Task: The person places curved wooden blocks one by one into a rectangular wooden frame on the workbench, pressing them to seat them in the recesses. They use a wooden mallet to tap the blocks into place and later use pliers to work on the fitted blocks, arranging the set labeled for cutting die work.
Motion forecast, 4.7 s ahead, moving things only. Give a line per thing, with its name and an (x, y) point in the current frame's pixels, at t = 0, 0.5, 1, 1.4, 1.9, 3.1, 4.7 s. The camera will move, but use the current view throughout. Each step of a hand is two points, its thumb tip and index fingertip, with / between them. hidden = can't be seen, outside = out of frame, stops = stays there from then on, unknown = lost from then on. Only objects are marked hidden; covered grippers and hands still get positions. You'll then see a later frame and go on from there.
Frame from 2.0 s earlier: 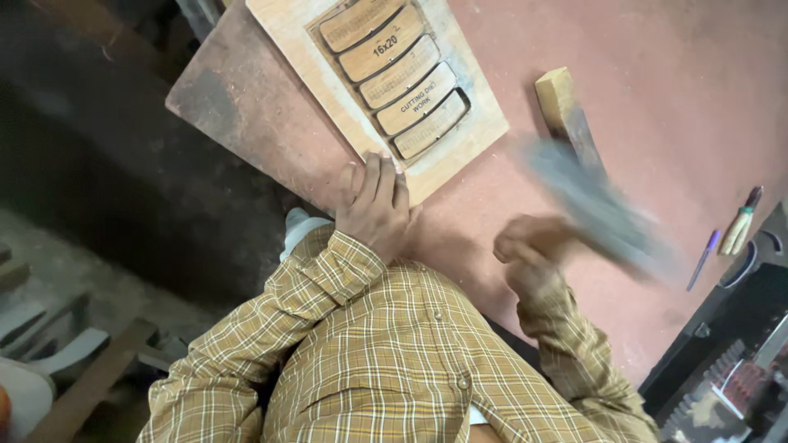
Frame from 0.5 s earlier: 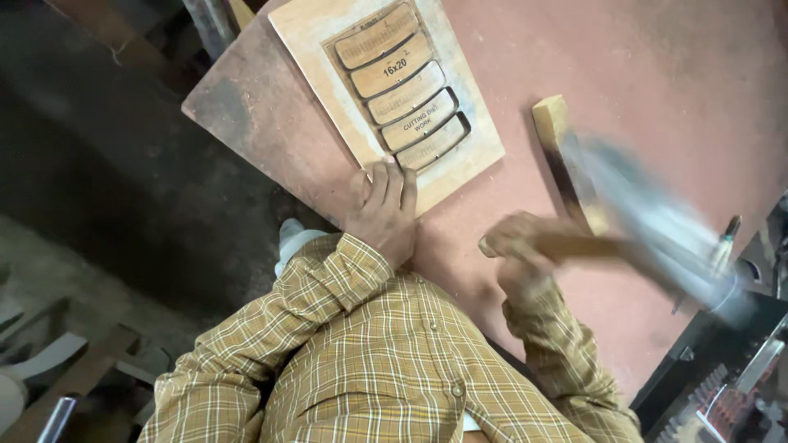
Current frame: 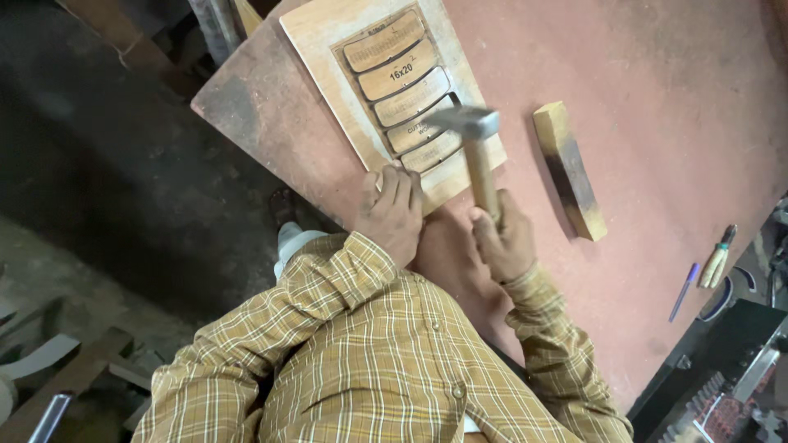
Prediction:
wooden cutting die board: (396, 86) (404, 100) (404, 101) (407, 102) (410, 101) (411, 97) (429, 71)
hammer with wooden handle: (478, 166) (513, 161) (718, 261) (724, 219) (481, 140) (505, 56) (479, 154)
left hand: (411, 212)/(406, 170) (418, 220)/(413, 181) (415, 214)/(406, 183) (423, 218)/(414, 188) (426, 224)/(415, 188) (436, 230)/(429, 197) (437, 240)/(435, 220)
right hand: (476, 214)/(484, 220) (496, 206)/(495, 197) (629, 272)/(590, 227) (544, 202)/(524, 202) (481, 191)/(484, 201) (490, 133)/(504, 118) (470, 207)/(478, 201)

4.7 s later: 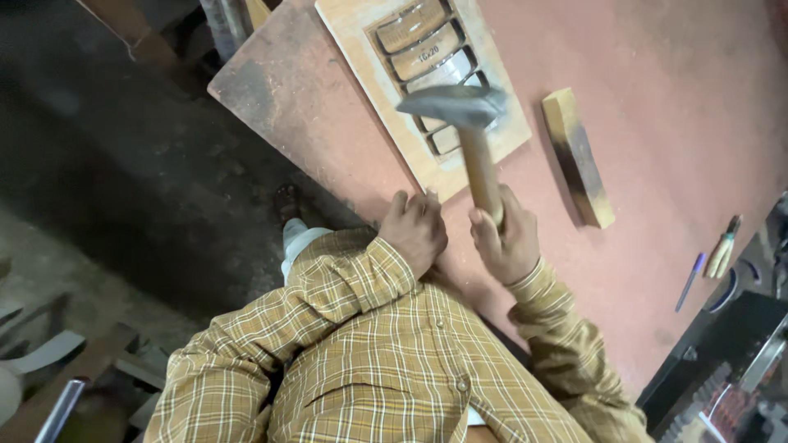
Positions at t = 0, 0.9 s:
hammer with wooden handle: (475, 150) (573, 285)
left hand: (434, 236)/(432, 217) (369, 115)/outside
right hand: (466, 203)/(474, 197) (593, 282)/(609, 283)

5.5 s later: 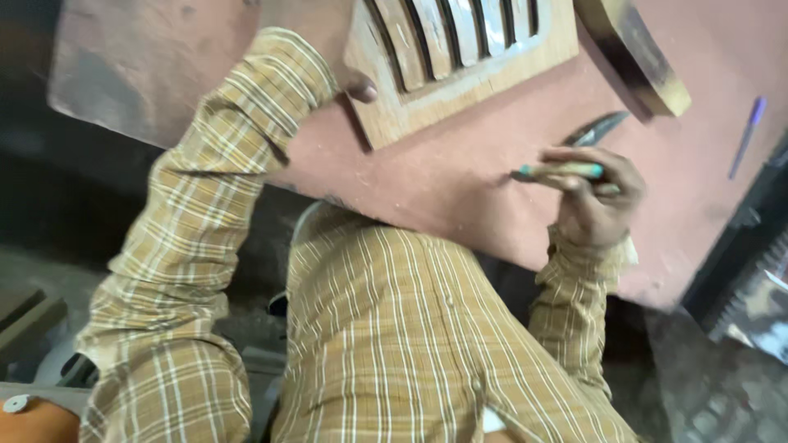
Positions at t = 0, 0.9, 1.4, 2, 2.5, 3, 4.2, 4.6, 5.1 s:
wooden cutting die board: hidden (463, 46) (455, 58) (458, 48) (461, 44) (466, 44) (458, 53) (455, 40) outside
pliers with cream handles: (557, 175) (493, 115) (498, 97) (486, 96) (487, 100) (485, 104) (488, 112) (549, 197) (549, 197)
long stained wooden block: (630, 52) (630, 52) (630, 52) (630, 52) (630, 52) (630, 52) (630, 52) (630, 52) (705, 5)
right hand: (557, 168)/(580, 139) (499, 94)/(533, 64) (603, 98)/(564, 69) (585, 88)/(546, 39) (594, 90)/(547, 50) (574, 68)/(539, 82) (533, 118)/(557, 88) (573, 128)/(613, 91) outside

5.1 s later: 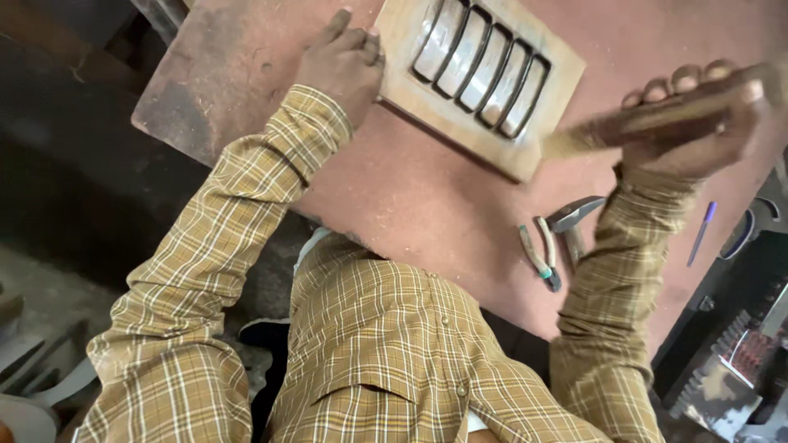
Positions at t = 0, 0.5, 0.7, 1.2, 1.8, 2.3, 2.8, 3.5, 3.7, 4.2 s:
wooden cutting die board: (478, 66) (461, 56) (483, 60) (484, 62) (470, 53) hidden hidden (464, 142) (462, 140) (444, 133)
pliers with cream handles: (542, 253) (542, 253) (542, 253) (542, 253) (542, 253) (542, 253) (532, 262) (545, 196) (551, 192) (450, 196)
long stained wooden block: (665, 117) (578, 60) (602, 63) (628, 85) (592, 72) (614, 121) (606, 189) stops
left hand: (379, 66)/(382, 38) (387, 81)/(384, 74) (386, 86)/(379, 87) (376, 100)/(369, 94) (382, 102)/(376, 79) unknown
right hand: (734, 92)/(710, 72) (540, 51)/(536, 34) (573, 62)/(565, 44) (582, 98)/(585, 79) (550, 73)/(564, 49) (574, 151)/(616, 124) (516, 277)/(524, 249) (588, 227)/(564, 198) (562, 221)/(549, 182) (395, 143)/(421, 139)

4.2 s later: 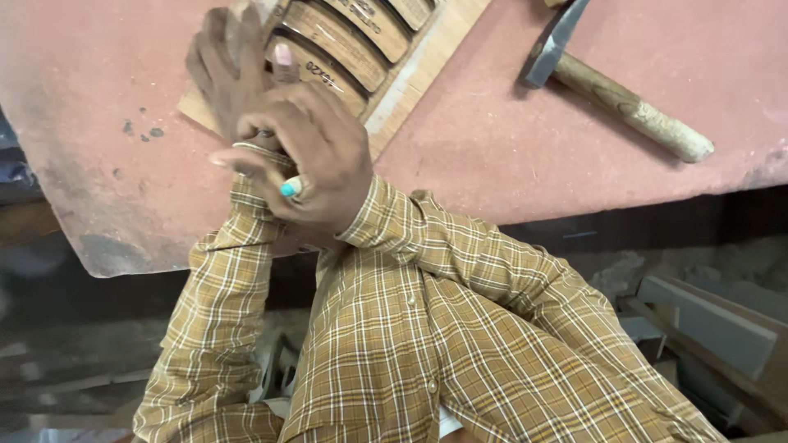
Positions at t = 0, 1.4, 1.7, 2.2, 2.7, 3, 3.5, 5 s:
wooden cutting die board: (339, 52) (344, 50) (344, 50) (340, 47) (343, 43) (347, 41) (343, 44) (304, 22)
pliers with cream handles: (293, 187) (354, 198) (408, 45) (386, 52) (368, 66) (381, 55) (393, 64) (610, 148)
left hand: (287, 56)/(252, 11) (287, 64)/(245, 20) (287, 50)/(245, 10) (297, 41)/(248, 2) (302, 41)/(256, 9) (294, 39)/(254, 5) (283, 44)/(246, 8) (338, 145)/(309, 93)
right hand: (218, 161)/(248, 128) (287, 235)/(284, 204) outside outside outside/(415, 13) outside (489, 17)/(444, 8) (690, 111)/(672, 94)

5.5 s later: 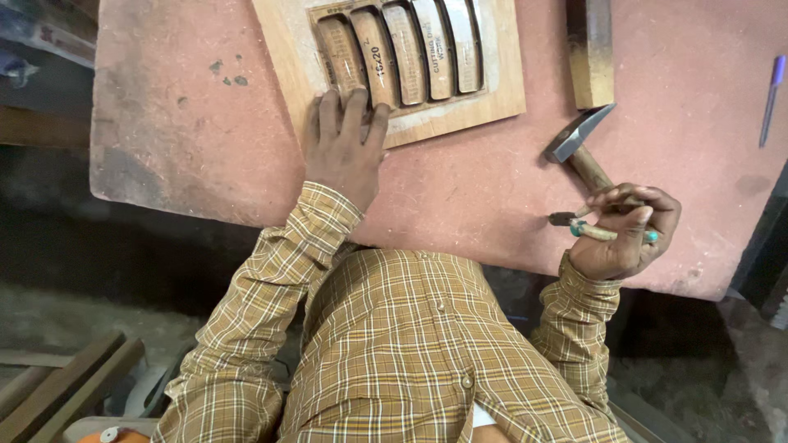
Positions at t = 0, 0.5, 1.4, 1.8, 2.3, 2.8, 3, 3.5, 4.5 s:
wooden cutting die board: (392, 55) (387, 53) (395, 140) (397, 150) (396, 153) (396, 152) (396, 149) (398, 149) (381, 72)
pliers with cream handles: (596, 224) (598, 225) (599, 137) (555, 81) (541, 100) (543, 93) (549, 89) (531, 91) (652, 169)
left hand: (379, 150)/(379, 104) (355, 139)/(361, 99) (388, 227)/(373, 182) (387, 239)/(375, 196) (383, 235)/(373, 199) (377, 233)/(369, 198) (378, 231)/(369, 198) (381, 231)/(370, 195) (316, 137)/(343, 87)
right hand: (649, 207)/(641, 193) (651, 210)/(639, 197) (719, 113)/(668, 116) (664, 89)/(623, 60) (589, 129)/(552, 126) (601, 94)/(570, 69) (651, 69)/(610, 29) (620, 53)/(592, 62) (705, 149)/(731, 145)

